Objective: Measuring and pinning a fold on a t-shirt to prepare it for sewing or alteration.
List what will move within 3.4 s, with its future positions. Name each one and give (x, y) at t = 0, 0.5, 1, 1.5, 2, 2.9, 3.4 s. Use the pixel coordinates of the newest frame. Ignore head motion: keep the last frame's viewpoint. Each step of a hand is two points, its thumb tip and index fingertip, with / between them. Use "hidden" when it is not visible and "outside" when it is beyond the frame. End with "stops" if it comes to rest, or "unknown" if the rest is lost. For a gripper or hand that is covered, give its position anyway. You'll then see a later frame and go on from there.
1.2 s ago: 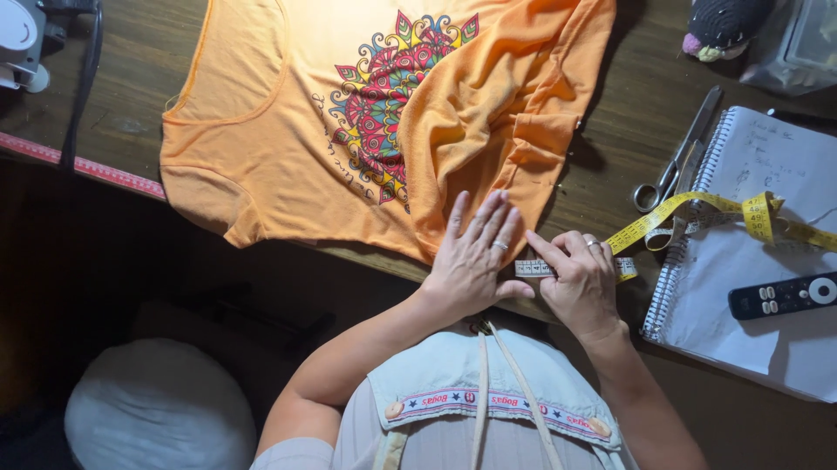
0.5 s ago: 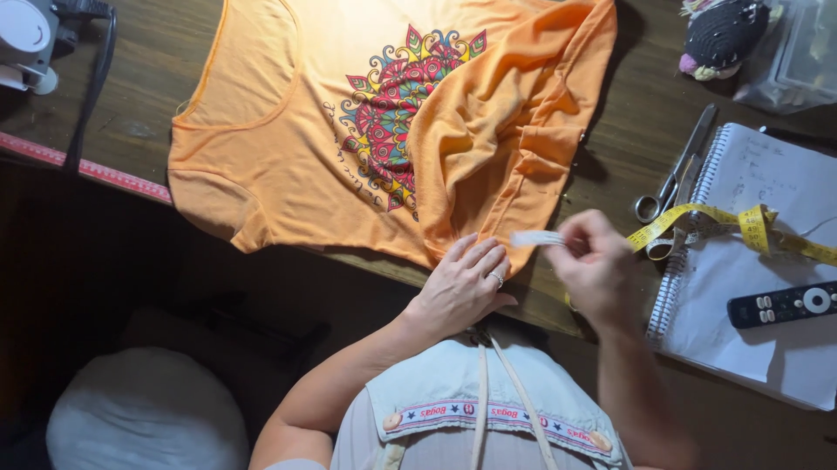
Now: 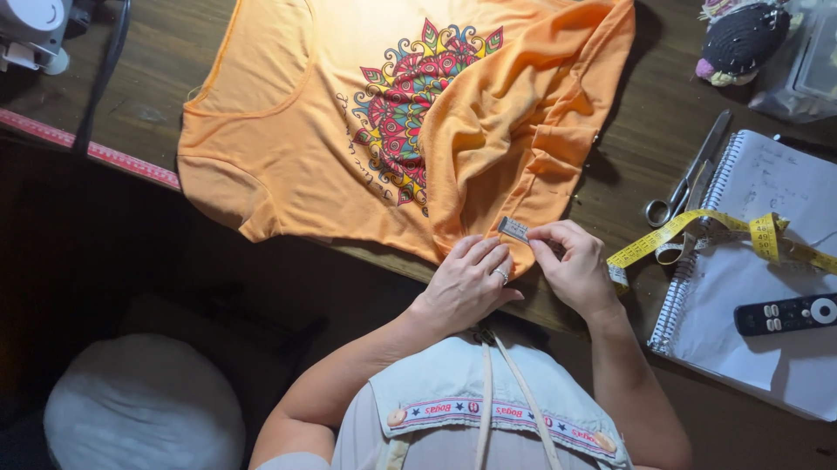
yellow measuring tape: (677, 223) (674, 226) (677, 225) (678, 224) (682, 224) (704, 220) (717, 231)
left hand: (526, 290)/(513, 257) (526, 297)/(517, 237) (524, 303)/(526, 239) (536, 295)/(534, 244) (530, 265)/(522, 267) (541, 274)/(541, 253) (529, 252)/(533, 239)
right hand: (532, 244)/(527, 236) (528, 238)/(521, 230) (562, 250)/(563, 243) (563, 250)/(562, 244) (567, 250)/(566, 246) (636, 245)/(653, 241) (586, 256)/(592, 254)

